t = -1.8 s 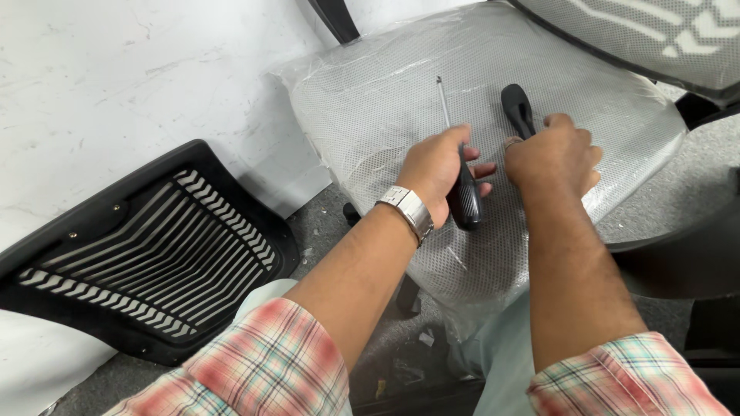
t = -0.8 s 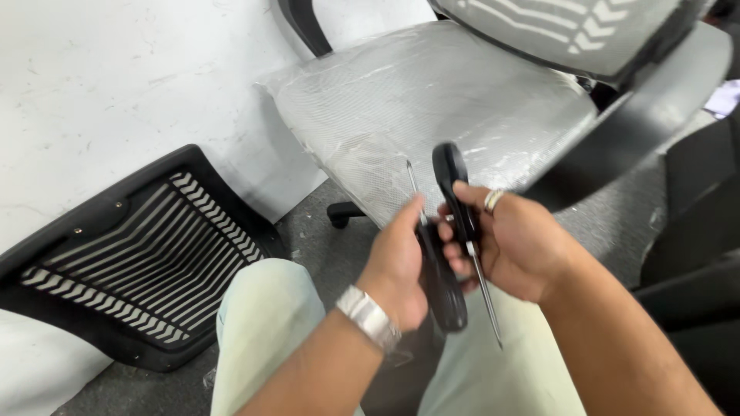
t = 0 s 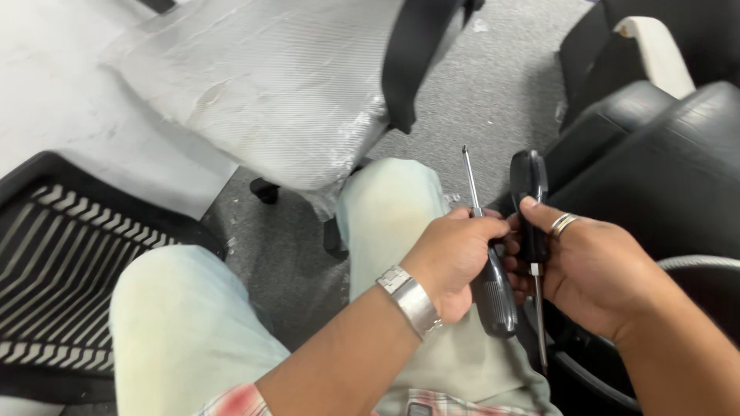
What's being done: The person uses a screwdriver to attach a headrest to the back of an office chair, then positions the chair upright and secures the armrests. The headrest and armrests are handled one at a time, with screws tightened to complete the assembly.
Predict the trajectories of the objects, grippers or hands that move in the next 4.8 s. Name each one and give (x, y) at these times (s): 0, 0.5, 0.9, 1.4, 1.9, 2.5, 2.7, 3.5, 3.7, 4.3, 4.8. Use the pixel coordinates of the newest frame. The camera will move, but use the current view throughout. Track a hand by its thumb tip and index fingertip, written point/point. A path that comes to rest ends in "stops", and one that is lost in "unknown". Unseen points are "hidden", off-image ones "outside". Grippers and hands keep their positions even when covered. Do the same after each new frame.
black-handled screwdriver: (486, 245) (502, 273) (507, 271) (509, 266) (488, 239) (473, 164) (473, 120) (401, 131) (354, 155) (284, 188) (451, 104)
black-handled screwdriver: (534, 252) (555, 264) (554, 250) hidden hidden hidden hidden hidden hidden hidden hidden
plastic-wrapped mesh office chair: (289, 75) (289, 75) (289, 75) (289, 75) (289, 75) (289, 75) (280, 51) (267, 46) (293, 38) (328, 43) (278, 38)
left hand: (503, 226)/(502, 226) (519, 250)/(524, 259) (524, 246)/(532, 255) (528, 246)/(534, 251) (504, 220)/(506, 219) (400, 177)/(384, 159) (315, 168)/(269, 167) (302, 188)/(221, 165) (267, 187)/(205, 173) (239, 155)/(249, 145) (254, 49)/(283, 63)
right hand: (532, 203)/(504, 231) (530, 238)/(530, 259) (553, 267)/(562, 265) (565, 295)/(580, 289) (483, 197)/(481, 195) (482, 109)/(462, 117) (465, 54)/(462, 39) (360, 73)/(380, 75) (302, 103)/(329, 100) (223, 165)/(228, 157) (419, 60)/(432, 47)

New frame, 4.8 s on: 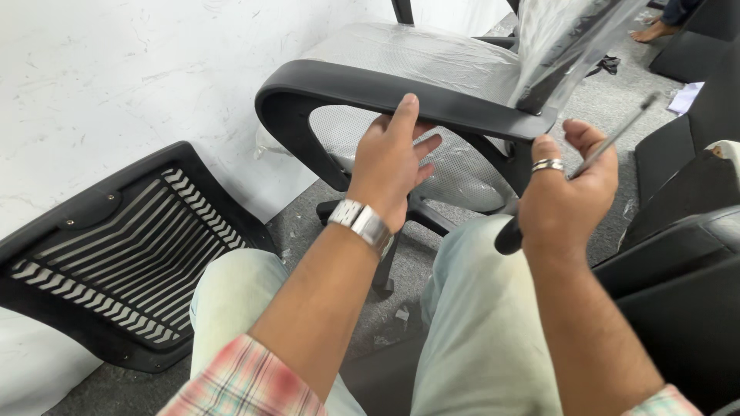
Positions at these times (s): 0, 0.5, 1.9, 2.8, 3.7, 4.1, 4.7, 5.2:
black-handled screwdriver: (567, 183) (515, 202) (394, 278) (383, 270) (360, 252) (370, 237) (363, 229) (407, 253)
plastic-wrapped mesh office chair: (445, 98) (442, 97) (433, 89) (403, 105) (410, 115) (411, 111) (414, 109) (397, 104)
left hand: (409, 99)/(416, 111) (373, 76)/(393, 98) (294, 108)/(332, 127) (258, 162)/(288, 175) (264, 144)/(306, 140) (265, 140)/(308, 139) (267, 139)/(312, 140) (285, 158)/(327, 155)
right hand: (546, 138)/(561, 130) (511, 129)/(498, 137) (394, 217)/(390, 239) (386, 266)/(363, 266) (370, 245)/(343, 255) (385, 225)/(341, 237) (355, 244)/(370, 257) (427, 238)/(380, 261)

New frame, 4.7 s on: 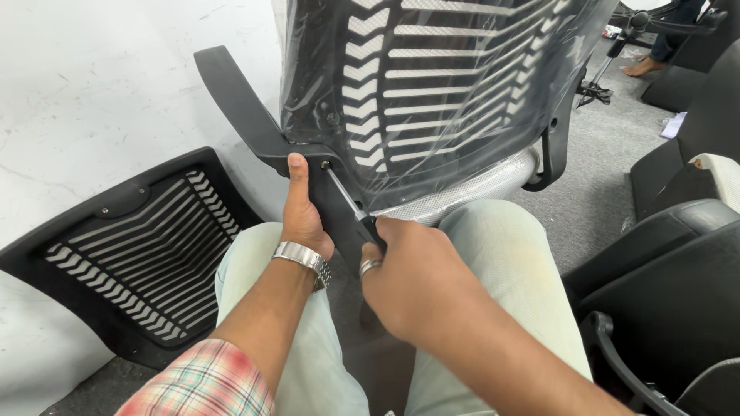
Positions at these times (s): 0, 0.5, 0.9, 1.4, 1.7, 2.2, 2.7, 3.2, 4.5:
black-handled screwdriver: (372, 231) (411, 250) (418, 244) (423, 242) (415, 242) (383, 235) (388, 230) (374, 227) (397, 227)
plastic-wrapped mesh office chair: (416, 133) (402, 128) (405, 130) (406, 128) (404, 130) (392, 130) (396, 128) (394, 131) (380, 128)
left hand: (290, 158)/(327, 162) (305, 174)/(339, 174) (303, 175)/(334, 179) (309, 177)/(335, 178) (308, 176)/(335, 179) (290, 174)/(326, 177) (323, 201)/(310, 217) (351, 175)/(365, 213) (276, 141)/(279, 145)
right hand: (365, 243)/(378, 258) (428, 238)/(387, 256) (413, 232)/(410, 267) (429, 233)/(416, 255) (432, 230)/(397, 237) (389, 254)/(377, 217) (379, 228)/(402, 261) (366, 228)/(396, 260) (421, 222)/(387, 243)

